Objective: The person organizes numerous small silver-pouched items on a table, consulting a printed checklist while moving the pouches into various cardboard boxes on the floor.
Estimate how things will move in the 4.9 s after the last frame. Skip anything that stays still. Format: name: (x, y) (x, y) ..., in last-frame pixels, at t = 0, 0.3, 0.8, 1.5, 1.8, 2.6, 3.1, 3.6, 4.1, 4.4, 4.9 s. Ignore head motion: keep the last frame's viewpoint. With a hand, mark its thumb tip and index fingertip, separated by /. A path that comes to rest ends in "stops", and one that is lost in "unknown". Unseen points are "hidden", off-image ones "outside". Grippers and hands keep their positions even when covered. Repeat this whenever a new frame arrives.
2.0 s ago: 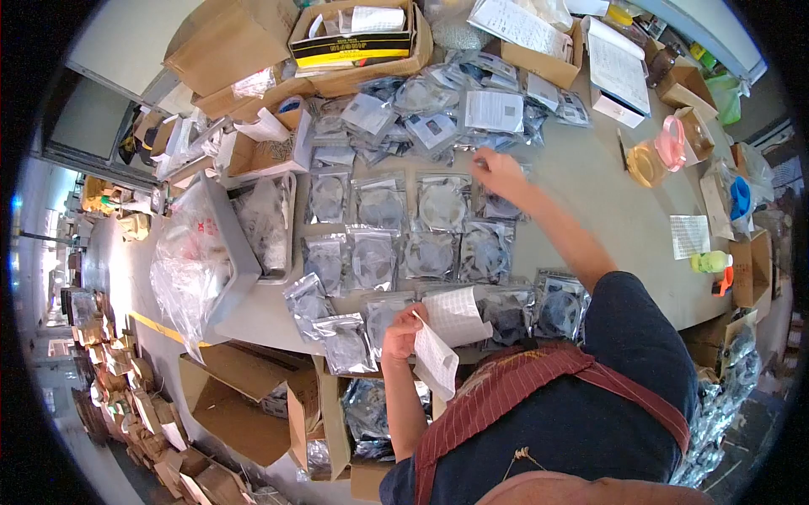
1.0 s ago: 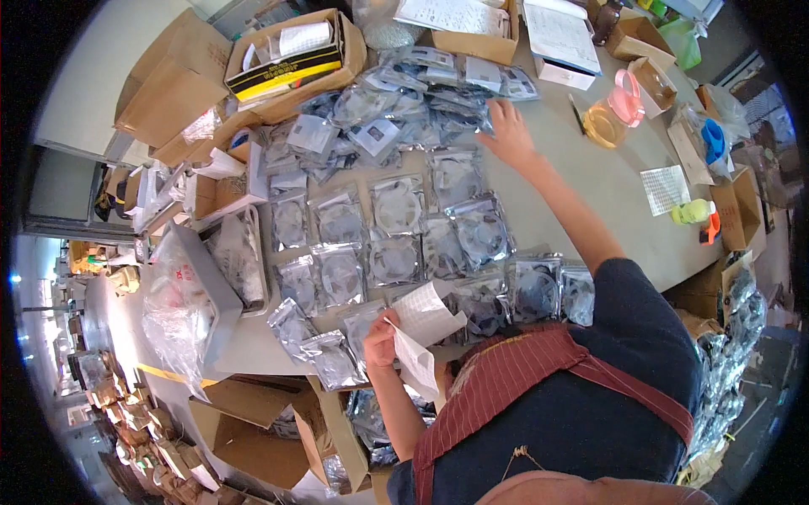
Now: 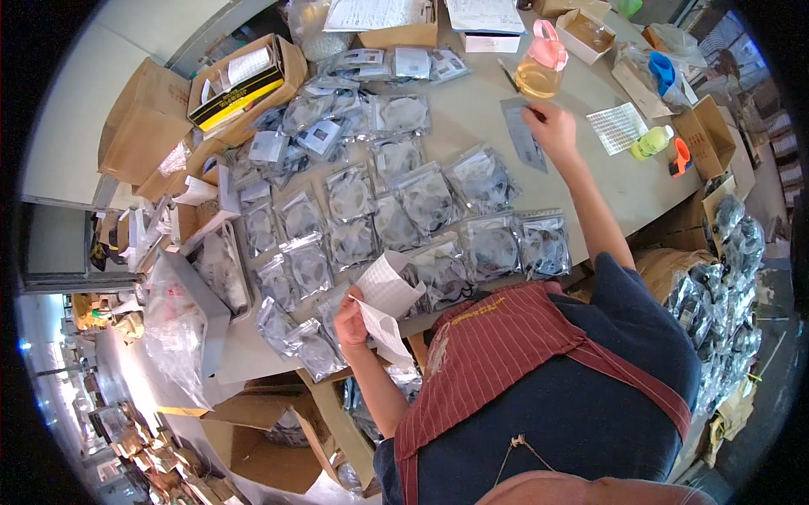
white sticker sheets: (384, 300) (385, 301) (385, 300) (382, 303) (382, 302) (385, 303) (382, 299) (374, 300) (372, 301) (373, 297) (363, 296)
silver pouch: (523, 134) (513, 140) (499, 150) (525, 177) stops
silver pouch: (403, 114) (403, 114) (405, 113) (462, 119) stops
silver pouch: (447, 64) (447, 64) (447, 64) (447, 64) (447, 64) (462, 76) (455, 70) (454, 68) (476, 60) (517, 55) (508, 116)
silver pouch: (412, 63) (412, 63) (412, 63) (412, 63) (412, 63) (432, 77) (433, 66) stops
left hand: (354, 301)/(355, 292) (354, 300)/(356, 292) (353, 303)/(352, 292) (350, 304)/(351, 301) (352, 304)/(352, 302) (352, 307)/(355, 302) (352, 302)/(352, 298) (345, 305)/(345, 298) (343, 309)/(344, 295) (342, 305)/(342, 292) (333, 306)/(340, 288)
right hand: (525, 113)/(528, 112) (482, 131)/(481, 129) (423, 136)/(415, 112) (512, 167)/(511, 144) (467, 95)/(468, 74) (454, 101)/(464, 70) (466, 92)/(449, 67) (452, 81)/(469, 70) (474, 60)/(481, 44) (518, 51)/(506, 46) (482, 149)/(475, 122)

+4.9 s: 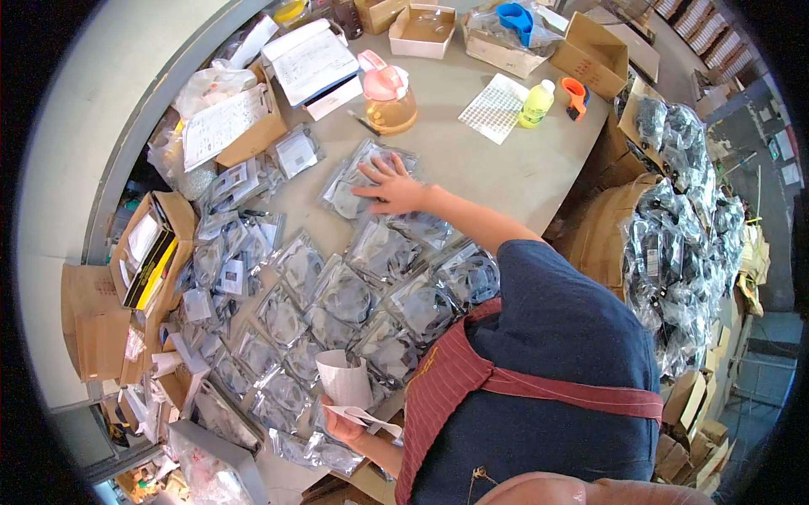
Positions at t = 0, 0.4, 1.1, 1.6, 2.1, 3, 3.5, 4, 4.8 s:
white sticker sheets: (346, 389) (357, 391) (354, 385) (351, 372) (410, 350) (433, 350) (446, 354) (427, 346) (438, 371)
silver pouch: (296, 151) (294, 152) (457, 162) (504, 202) stops
left hand: (326, 410)/(325, 391) (331, 412)/(328, 396) (332, 401)/(330, 396) (316, 386)/(320, 373) (399, 375)/(390, 368) (424, 348)/(414, 344) (420, 347)/(405, 369) (441, 376)/(439, 378) (467, 395)/(470, 390)
right hand: (374, 212)/(355, 190) (313, 193)/(301, 164) (478, 168)/(478, 175) (512, 249)/(533, 212) (490, 271)/(481, 245) (454, 343)/(435, 317) (459, 329)/(451, 316) (476, 324)/(450, 302) (470, 361)/(427, 356)

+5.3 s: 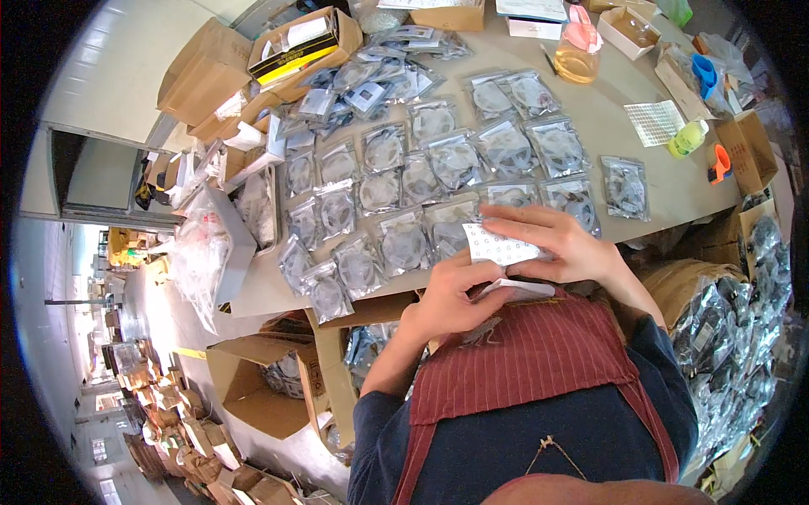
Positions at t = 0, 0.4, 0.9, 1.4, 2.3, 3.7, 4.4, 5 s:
white sticker sheets: (501, 252) (489, 252) (490, 262) (482, 251) (483, 258) (491, 242) (469, 231) (440, 227)
left hand: (505, 292)/(501, 281) (495, 300)/(494, 291) (484, 304)/(484, 295) (476, 304)/(479, 294) (458, 267)/(458, 251) (463, 251)/(463, 238) (440, 231)/(436, 221) (412, 226)/(406, 214)
right hand: (517, 276)/(492, 224) (515, 267)/(488, 217) (506, 282)/(476, 233) (504, 268)/(475, 213) (507, 248)/(491, 228) (518, 224)/(514, 209) (528, 207)/(521, 200) (601, 162)/(602, 159)

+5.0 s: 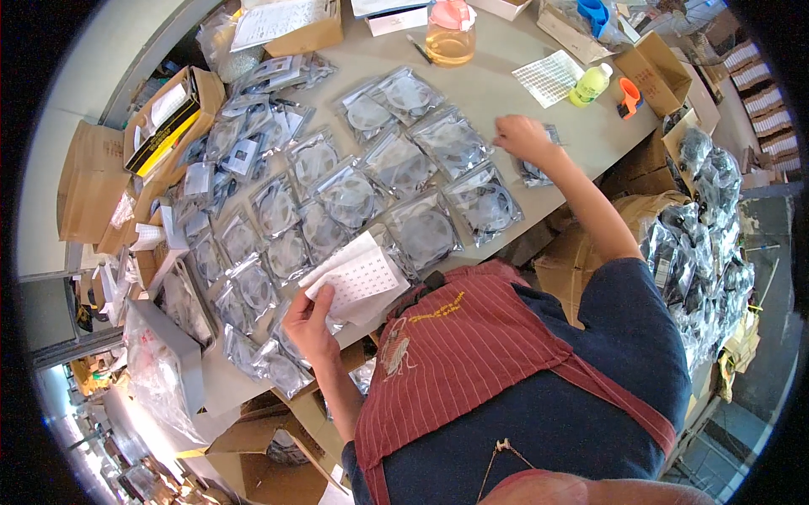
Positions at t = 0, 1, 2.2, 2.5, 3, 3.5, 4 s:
white sticker sheets: (356, 279) (386, 255) (375, 249) (363, 242) (357, 236) (354, 245) (353, 265)
left hand: (329, 290)/(318, 278) (364, 272)/(354, 262) (351, 260)/(343, 252) (342, 256)/(335, 248) (337, 254)/(329, 246) (339, 262)/(329, 256) (348, 269)/(340, 258)
right hand: (502, 140)/(502, 136) (481, 195)/(473, 178) (382, 159)/(380, 154) (412, 90)/(412, 87) (372, 111)/(366, 105) (318, 165)/(304, 157) (342, 242)/(334, 238)

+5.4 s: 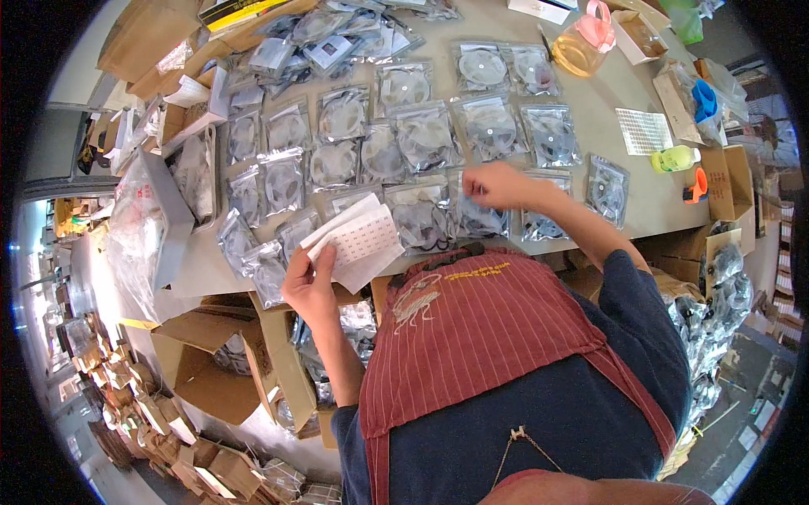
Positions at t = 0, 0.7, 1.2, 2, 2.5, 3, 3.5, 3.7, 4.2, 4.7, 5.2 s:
white sticker sheets: (358, 240) (390, 246) (387, 259) (368, 277) (336, 276) (352, 276) (370, 280) (375, 277) (376, 284) (377, 264) (388, 273)
left hand: (330, 248)/(322, 239) (368, 256)/(358, 247) (378, 264)/(380, 253) (379, 287)/(382, 276) (318, 291)/(311, 284) (335, 287)/(328, 278) (348, 292)/(340, 282) (351, 289)/(344, 278) (359, 297)/(351, 280) (353, 286)/(346, 273) (360, 282)/(355, 269)
right hand: (478, 194)/(473, 187) (427, 132)/(417, 121) (391, 244)/(386, 230) (391, 277)/(388, 266) (416, 213)/(424, 206) (378, 256)/(372, 240) (372, 261)/(373, 251) (378, 261)/(382, 250) (394, 270)/(387, 258) (395, 255)/(376, 239) (397, 246)/(390, 236)

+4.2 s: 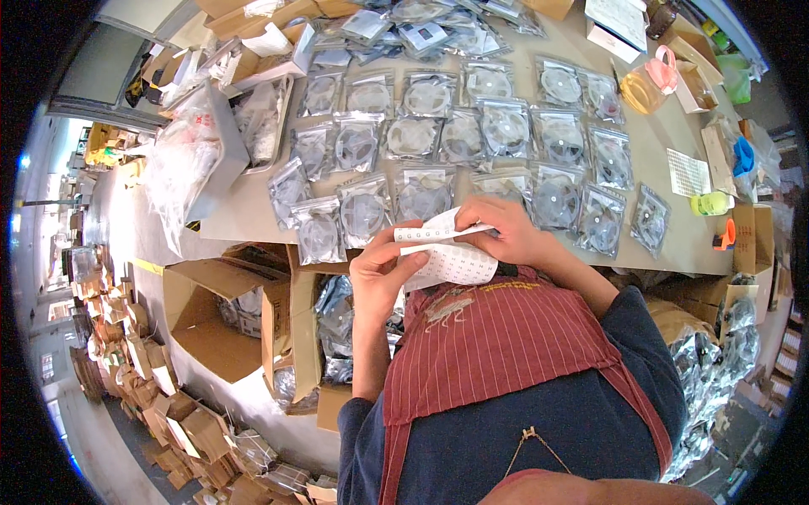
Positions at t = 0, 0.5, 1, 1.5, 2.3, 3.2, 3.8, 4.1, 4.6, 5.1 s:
white sticker sheets: (445, 250) (454, 228) (459, 242) (438, 237) (413, 245) (352, 243) (346, 226) (354, 224) (356, 243) (358, 285)
left hand: (425, 259)/(421, 240) (423, 247)/(421, 231) (429, 245)/(428, 230) (414, 243)/(411, 233) (391, 243)/(387, 242) (322, 246)/(319, 238) (319, 233)/(316, 225) (334, 230)/(331, 235) (346, 257)/(342, 251) (348, 285)/(345, 280)
right hand: (464, 241)/(462, 227) (474, 223)/(457, 205) (473, 218)/(467, 208) (458, 211)/(455, 201) (443, 226)/(427, 220) (433, 96)/(432, 90) (407, 130)/(401, 122) (421, 117)/(413, 102) (351, 223)/(347, 217) (353, 262)/(346, 257)

